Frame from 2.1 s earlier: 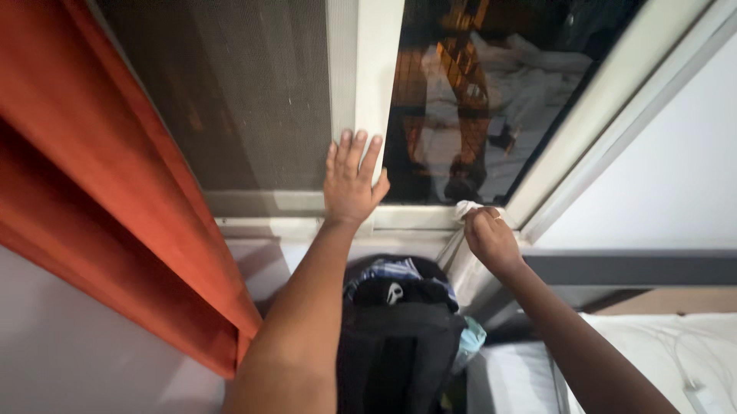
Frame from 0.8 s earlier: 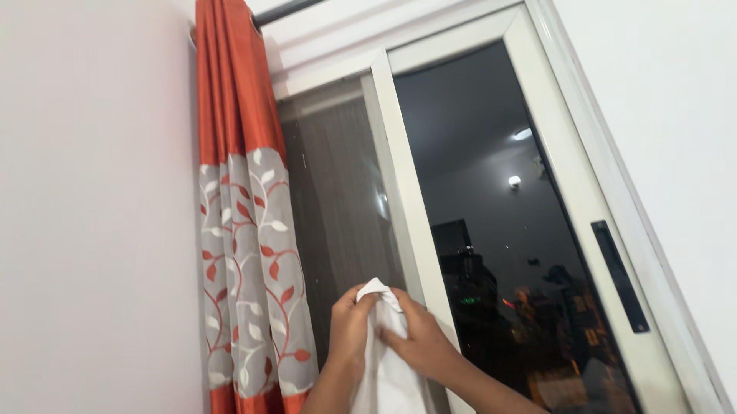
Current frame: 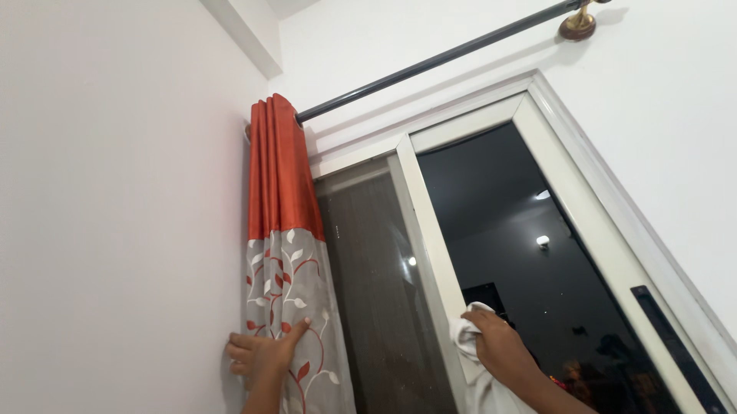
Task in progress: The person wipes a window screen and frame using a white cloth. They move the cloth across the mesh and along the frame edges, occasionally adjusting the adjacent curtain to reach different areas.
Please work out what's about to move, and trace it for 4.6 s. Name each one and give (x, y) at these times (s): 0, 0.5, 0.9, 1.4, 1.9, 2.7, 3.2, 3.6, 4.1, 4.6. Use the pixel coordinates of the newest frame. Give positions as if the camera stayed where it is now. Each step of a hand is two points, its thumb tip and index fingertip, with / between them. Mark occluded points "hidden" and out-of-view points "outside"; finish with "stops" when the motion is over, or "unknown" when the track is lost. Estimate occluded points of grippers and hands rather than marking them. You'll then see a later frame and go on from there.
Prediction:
white cloth: (481, 374) (466, 371) (572, 356) outside outside (514, 346) (414, 342) (412, 345) (450, 324) (398, 341)
red and grey leaf-patterned curtain: (288, 305) (362, 263) (526, 208) (678, 185) outside (615, 220) stops
left hand: (306, 323)/(229, 332) (383, 290)/(352, 261) (572, 250)/(556, 223) outside/(707, 180) (510, 233)/(489, 218) (479, 275)/(466, 233) (391, 274)/(368, 257) (398, 267)/(389, 251) (429, 251)/(434, 232) (358, 262)/(356, 250)
right hand: (481, 333)/(465, 317) (446, 337)/(449, 329) (539, 290)/(534, 261) (716, 256)/(702, 256) outside (498, 240)/(497, 240) (498, 333)/(497, 304) (441, 314)/(443, 286) (457, 291)/(450, 275) (456, 300)/(452, 291)

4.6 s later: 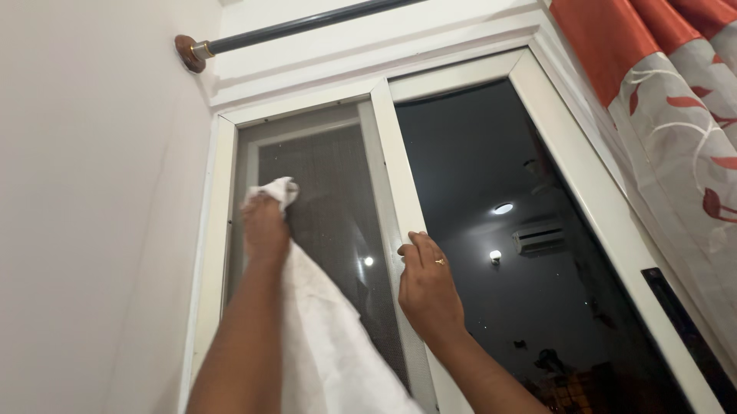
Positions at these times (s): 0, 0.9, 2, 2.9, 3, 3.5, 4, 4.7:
white cloth: (320, 328) (288, 345) (343, 341) outside outside (298, 333) outside (301, 327)
left hand: (278, 215)/(278, 198) (253, 236)/(262, 202) (270, 220)/(274, 189) (241, 412)/(247, 364) outside/(252, 369) (316, 237)/(304, 213) (285, 390)/(292, 344) (333, 234)/(317, 208)
right hand: (409, 263)/(404, 252) (408, 269)/(403, 264) (414, 268)/(408, 264) (425, 325)/(416, 290) (425, 331)/(417, 294) (430, 340)/(423, 302) (433, 345)/(424, 308) (424, 352)/(418, 314)

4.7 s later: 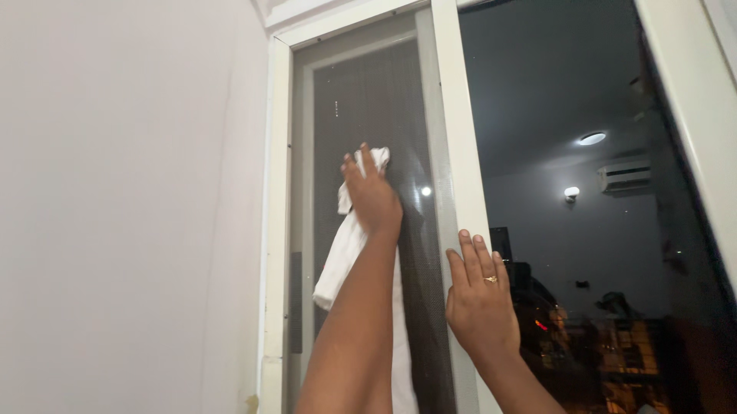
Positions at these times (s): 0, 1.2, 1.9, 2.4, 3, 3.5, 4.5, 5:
white cloth: (349, 253) (316, 309) (420, 385) (448, 399) outside outside outside outside
left hand: (378, 171)/(363, 145) (345, 235)/(330, 211) (429, 285)/(456, 247) (447, 271)/(443, 232) (355, 269)/(331, 223) (277, 257)/(282, 237) (294, 322)/(277, 282) (278, 325)/(271, 286)
right hand: (457, 282)/(454, 249) (459, 285)/(451, 262) (472, 294)/(466, 272) (445, 298)/(457, 273) (416, 304)/(442, 276) (292, 353)/(301, 307) (375, 283)/(364, 247) (306, 338)/(303, 298)

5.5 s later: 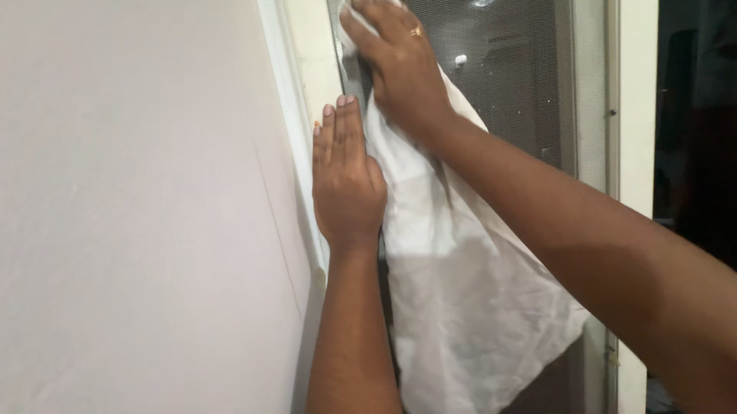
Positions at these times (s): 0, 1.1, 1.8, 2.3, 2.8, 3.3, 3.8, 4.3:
white cloth: (461, 247) (519, 242) (527, 236) (490, 309) (465, 233) (485, 206) (434, 171) (385, 135)
left hand: (353, 151)/(350, 100) (354, 154)/(351, 109) (352, 152)/(350, 106) (347, 156)/(344, 106) (353, 156)/(322, 104) (363, 122)/(318, 60) (352, 22)/outside outside
right hand: (375, 60)/(349, 25) (417, 65)/(394, 37) (453, 59)/(436, 20) (406, 244)/(378, 226) (347, 113)/(317, 85) (361, 86)/(327, 72) outside outside

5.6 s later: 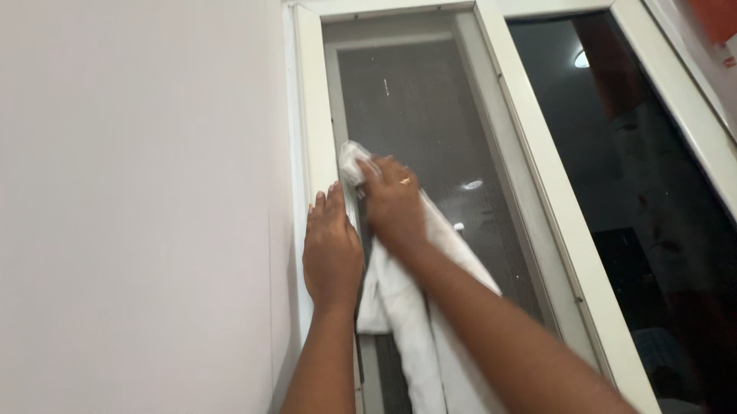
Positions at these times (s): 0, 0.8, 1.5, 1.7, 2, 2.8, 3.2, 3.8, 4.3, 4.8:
white cloth: (412, 305) (431, 300) (435, 256) (443, 246) (493, 244) (431, 306) (500, 272) (470, 289) (558, 281) (633, 389)
left hand: (341, 216)/(336, 185) (340, 219)/(336, 187) (337, 223)/(335, 193) (337, 222)/(336, 194) (338, 222)/(338, 194) (342, 225)/(344, 201) (337, 226)/(342, 205) (343, 229)/(339, 195) (337, 227)/(340, 205) (348, 309)/(355, 278)
right hand: (370, 187)/(365, 161) (385, 200)/(377, 176) (360, 142)/(353, 123) (388, 129)/(382, 111) (455, 118)/(454, 97) (359, 214)/(344, 202) (462, 154)/(445, 142) (381, 209)/(366, 191) (491, 157)/(483, 137) (513, 276)/(503, 262)

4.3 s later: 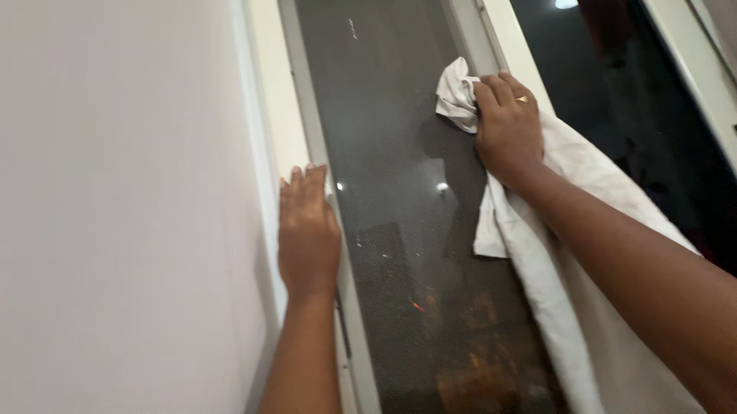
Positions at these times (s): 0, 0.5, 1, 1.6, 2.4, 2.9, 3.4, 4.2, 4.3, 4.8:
white cloth: (553, 241) (624, 343) (634, 308) (569, 357) (532, 404) outside outside outside outside outside
left hand: (319, 196)/(321, 170) (336, 283)/(342, 251) (348, 311)/(354, 274) (348, 318)/(349, 276) (377, 337)/(345, 293) (382, 347)/(363, 300) (390, 357)/(372, 306) (396, 361)/(376, 313) stops
right hand: (485, 111)/(477, 88) (506, 238)/(495, 225) (527, 166)/(515, 158) (443, 224)/(447, 188) (399, 264)/(382, 242) outside (440, 273)/(442, 250) outside (472, 341)/(461, 341) outside

